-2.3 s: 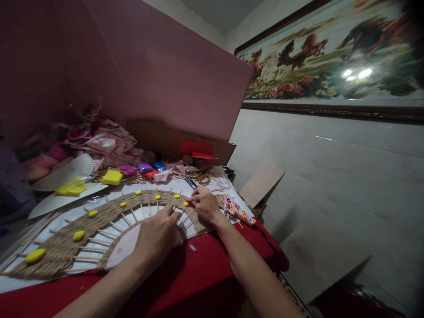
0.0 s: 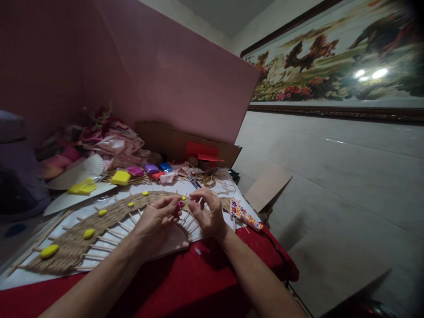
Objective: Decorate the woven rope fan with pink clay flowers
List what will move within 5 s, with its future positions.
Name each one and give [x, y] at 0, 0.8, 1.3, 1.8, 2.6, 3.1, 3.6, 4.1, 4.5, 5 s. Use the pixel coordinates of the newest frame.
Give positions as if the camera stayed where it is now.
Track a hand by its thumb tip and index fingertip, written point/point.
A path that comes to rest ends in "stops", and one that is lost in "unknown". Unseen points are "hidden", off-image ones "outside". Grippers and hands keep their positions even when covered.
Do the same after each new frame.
pink clay lump: [180, 205] [182, 210] [178, 209] [177, 214] [169, 208] [165, 204] [167, 212] [166, 216] hidden hidden
left hand: [182, 200]/[182, 198] [186, 204]/[178, 203] [182, 200]/[179, 199] [185, 204]/[180, 204] [187, 204]/[180, 210] [181, 200]/[175, 200] [176, 193]/[175, 203] [181, 202]/[180, 198] [189, 204]/[185, 215] [187, 203]/[182, 212]
right hand: [190, 206]/[188, 199] [185, 208]/[186, 209] [184, 207]/[183, 202] [182, 210]/[182, 211] [193, 196]/[189, 196] [191, 199]/[187, 197] [196, 196]/[191, 200] [192, 198]/[190, 198] [183, 211]/[186, 204] [183, 207]/[185, 205]

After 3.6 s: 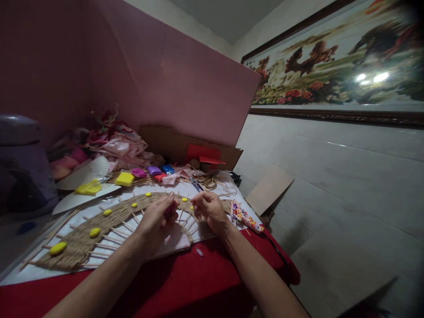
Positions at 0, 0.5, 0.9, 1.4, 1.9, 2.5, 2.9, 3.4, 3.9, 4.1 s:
small pink clay petal: [194, 202] [189, 202] [188, 206] [186, 205] [186, 207] [192, 201] [197, 196] [192, 200] [187, 204] [185, 205]
left hand: [179, 194]/[178, 204] [183, 203]/[182, 199] [191, 205]/[187, 215] [189, 204]/[184, 213] [189, 207]/[185, 213] [175, 204]/[178, 204] [179, 201]/[180, 202] [185, 202]/[184, 201] [190, 205]/[187, 212] [189, 206]/[188, 203]
right hand: [198, 197]/[193, 201] [195, 199]/[192, 199] [185, 212]/[188, 205] [186, 208]/[187, 206] [184, 211]/[185, 206] [193, 200]/[193, 201] [199, 196]/[198, 197] [194, 200]/[194, 198] [190, 206]/[187, 201] [196, 199]/[190, 196]

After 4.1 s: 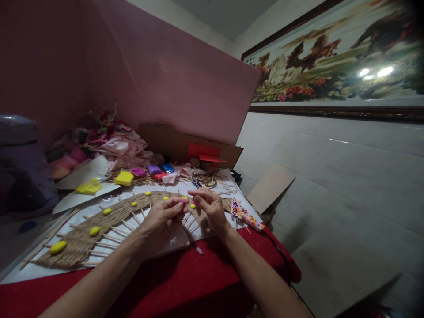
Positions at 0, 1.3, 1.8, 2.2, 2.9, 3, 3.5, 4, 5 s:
left hand: [188, 204]/[187, 202] [191, 192]/[187, 197] [190, 201]/[190, 200] [188, 202]/[189, 202] [189, 202]/[192, 203] [189, 202]/[191, 204] [183, 205]/[190, 205] stops
right hand: [195, 197]/[189, 194] [203, 188]/[199, 192] [204, 187]/[202, 195] [204, 188]/[202, 195] [205, 187]/[203, 195] [205, 187]/[202, 194] [206, 186]/[204, 194] [211, 183]/[208, 189] [210, 184]/[208, 190]

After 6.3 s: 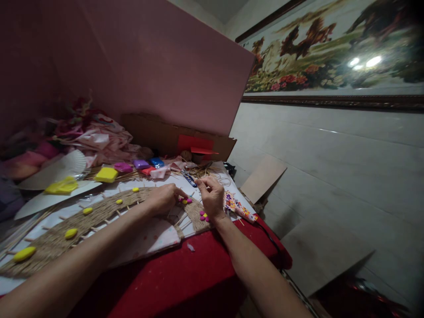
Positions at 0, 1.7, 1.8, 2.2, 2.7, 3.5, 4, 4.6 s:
pink clay lump: hidden hidden [154, 193] [163, 196] [168, 201] [167, 206] [162, 200] hidden
small pink clay petal: hidden hidden hidden hidden hidden hidden [181, 194] [176, 202]
left hand: [176, 197]/[187, 197] [162, 192]/[158, 202] [164, 192]/[162, 193] [166, 189]/[167, 189] [174, 197]/[171, 198] [174, 201]/[168, 201] [167, 189]/[167, 192] [176, 201]/[178, 211]
right hand: [199, 179]/[196, 187] [217, 176]/[209, 180] [218, 176]/[210, 181] [186, 194]/[183, 196] [174, 205]/[173, 202] [174, 205]/[171, 205] [186, 191]/[182, 195] [175, 204]/[181, 207]

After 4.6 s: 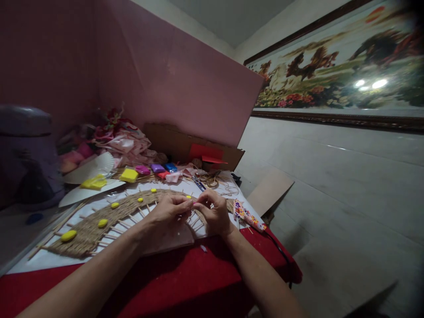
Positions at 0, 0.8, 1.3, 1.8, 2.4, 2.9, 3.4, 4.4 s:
pink clay lump: hidden hidden [176, 210] [175, 207] [176, 211] [182, 202] [186, 200] hidden
small pink clay petal: [195, 201] [202, 197] [202, 196] [202, 196] [202, 196] [191, 201] [191, 200] [200, 207]
left hand: [196, 200]/[196, 210] [194, 200]/[190, 197] [191, 195]/[191, 195] [188, 195]/[191, 190] [188, 189]/[189, 203] [190, 190]/[189, 202] [193, 193]/[188, 206] [184, 206]/[188, 210]
right hand: [193, 204]/[198, 206] [202, 196]/[203, 205] [202, 198]/[202, 206] [202, 197]/[203, 206] [201, 198]/[203, 207] [193, 205]/[192, 201] [192, 204]/[192, 201] [202, 208]/[202, 207]

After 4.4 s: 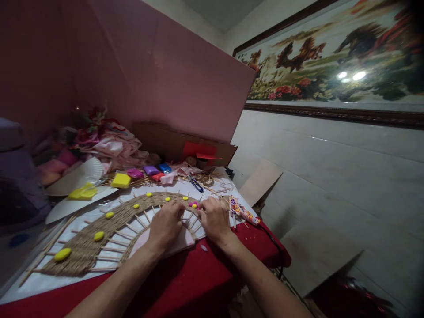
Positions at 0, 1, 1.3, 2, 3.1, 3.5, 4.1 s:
right hand: [199, 210]/[200, 209] [203, 211]/[199, 209] [202, 214]/[195, 209] [202, 215]/[198, 212] [198, 213]/[192, 208] [202, 210]/[196, 205] [200, 205]/[195, 204]

